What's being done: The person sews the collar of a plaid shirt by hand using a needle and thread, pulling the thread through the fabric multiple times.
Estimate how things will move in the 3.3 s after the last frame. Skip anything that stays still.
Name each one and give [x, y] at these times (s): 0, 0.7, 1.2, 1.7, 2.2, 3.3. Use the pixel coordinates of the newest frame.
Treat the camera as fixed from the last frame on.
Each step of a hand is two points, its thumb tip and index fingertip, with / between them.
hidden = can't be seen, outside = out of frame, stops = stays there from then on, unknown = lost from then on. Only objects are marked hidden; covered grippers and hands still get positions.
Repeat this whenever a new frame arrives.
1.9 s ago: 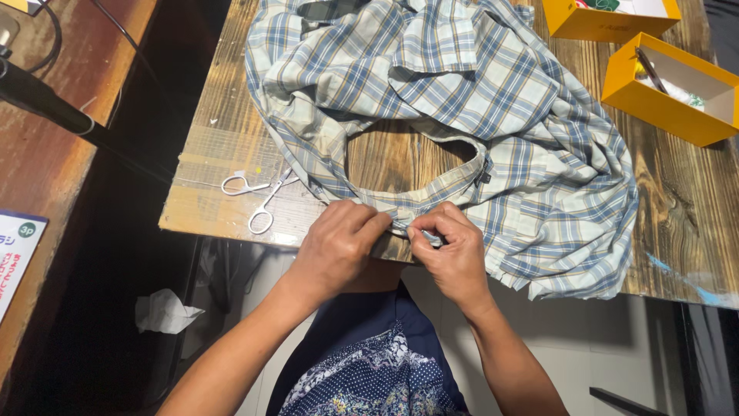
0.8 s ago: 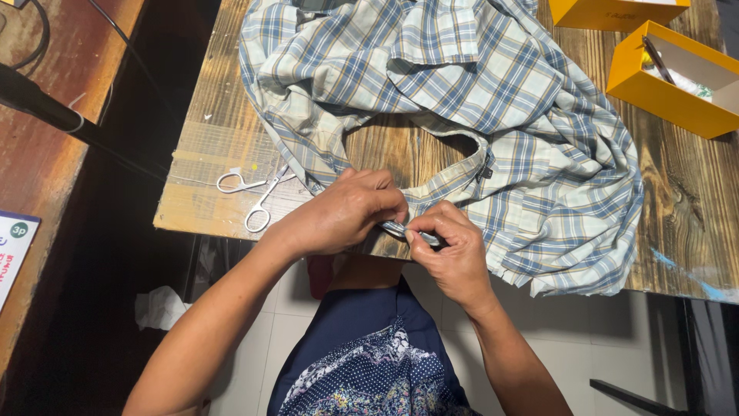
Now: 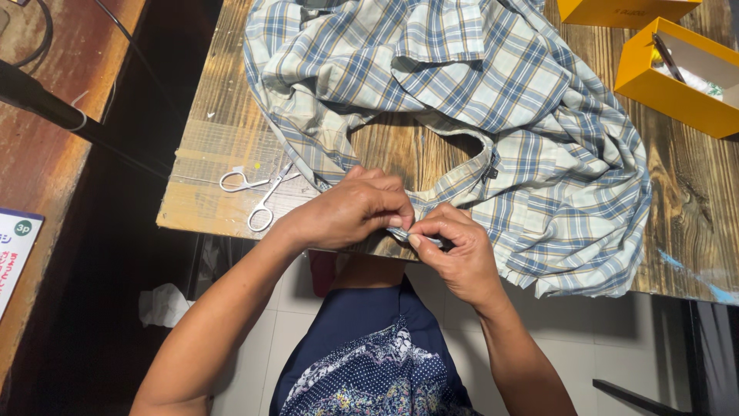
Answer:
left hand: [401, 228]/[402, 227] [400, 230]/[401, 227] [401, 222]/[396, 221] [403, 228]/[397, 226] [405, 232]/[401, 232] [404, 227]/[416, 213]

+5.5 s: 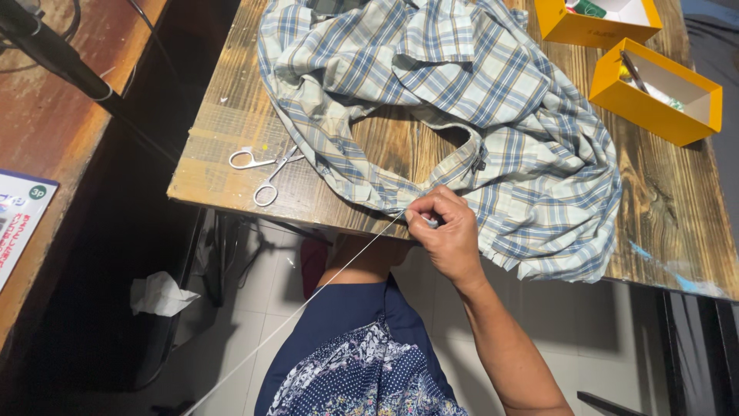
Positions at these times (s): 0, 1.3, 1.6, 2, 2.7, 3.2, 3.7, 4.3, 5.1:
sewing needle with white thread: hidden [402, 216] [403, 214] [401, 219] [399, 221] [398, 218] [401, 192] [406, 155] [414, 195]
left hand: [145, 381]/[141, 381] [393, 220]/[395, 209] [395, 222]/[396, 210] [397, 225]/[396, 211] [394, 220]/[393, 216] [394, 203]/[387, 198] [398, 182]/[394, 182] [405, 147]/[403, 147] [414, 197]/[412, 188]

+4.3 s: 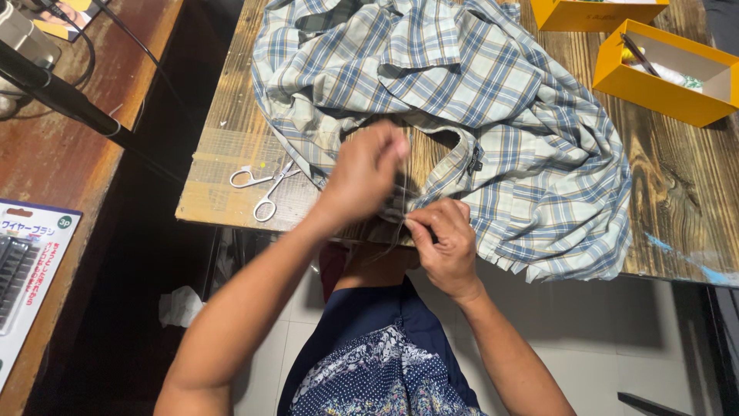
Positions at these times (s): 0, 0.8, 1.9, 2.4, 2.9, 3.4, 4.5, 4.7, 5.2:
sewing needle with white thread: [404, 159] [414, 198] [304, 46] [398, 196] [403, 209] [402, 208] [400, 216] stops
left hand: [402, 151]/[401, 151] [415, 200]/[412, 192] [302, 35]/[297, 35] [386, 189]/[386, 183] [395, 210]/[397, 204] [393, 207]/[396, 204] [393, 212]/[397, 210] [394, 215]/[398, 212] [397, 218]/[398, 215]

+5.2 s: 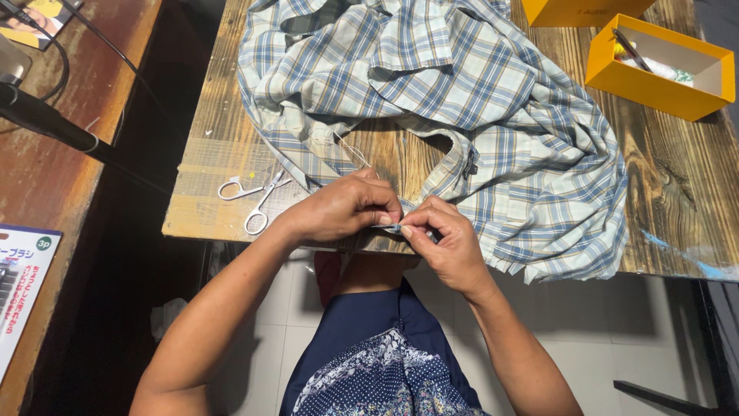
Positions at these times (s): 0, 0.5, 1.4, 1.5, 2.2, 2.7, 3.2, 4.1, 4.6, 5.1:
left hand: [392, 224]/[392, 219] [389, 226]/[393, 219] [388, 221]/[390, 215] [388, 219]/[389, 215] [388, 221]/[390, 216] [390, 222]/[391, 216] [390, 227]/[390, 220] [388, 226]/[386, 218] [386, 220]/[385, 211] [400, 259]/[399, 231]

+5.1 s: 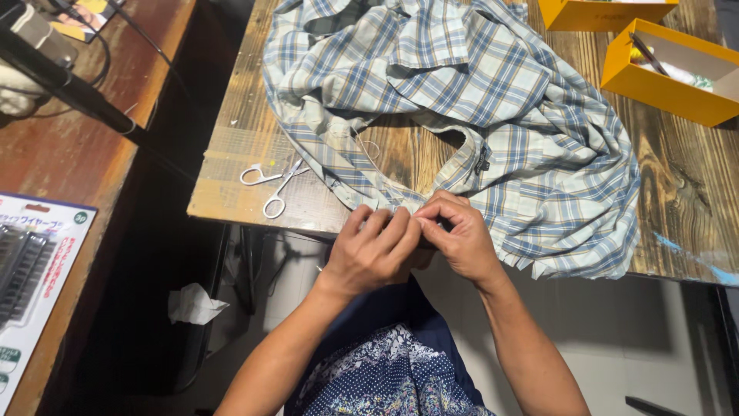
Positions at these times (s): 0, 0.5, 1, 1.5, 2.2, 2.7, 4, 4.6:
sewing needle with white thread: [416, 222] [320, 311] [227, 400] [393, 249] [420, 286] [389, 232] [413, 215] [413, 216]
left hand: [413, 245]/[412, 217] [258, 295]/[272, 282] [206, 363]/[212, 362] [386, 242]/[379, 216] [410, 292]/[412, 277] [372, 225]/[378, 211] [404, 225]/[408, 209] [408, 229]/[410, 212]

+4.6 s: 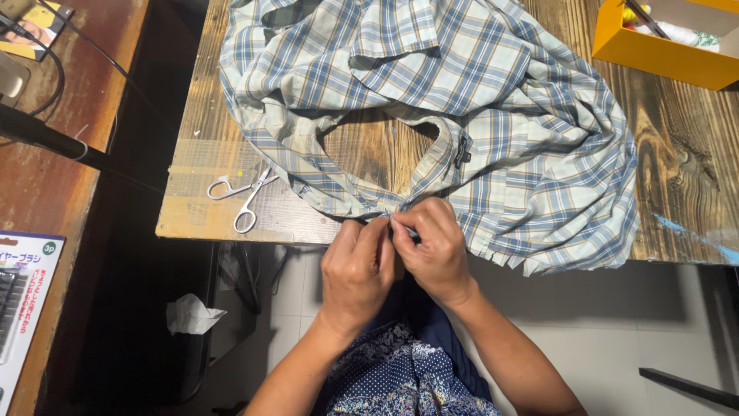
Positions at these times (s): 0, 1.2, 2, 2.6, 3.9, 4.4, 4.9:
sewing needle with white thread: [389, 221] [388, 228] [390, 225] [388, 217] [293, 7] hidden hidden
left hand: [385, 234]/[384, 217] [380, 236]/[374, 231] [382, 224]/[377, 224] [384, 208]/[379, 206] outside unknown

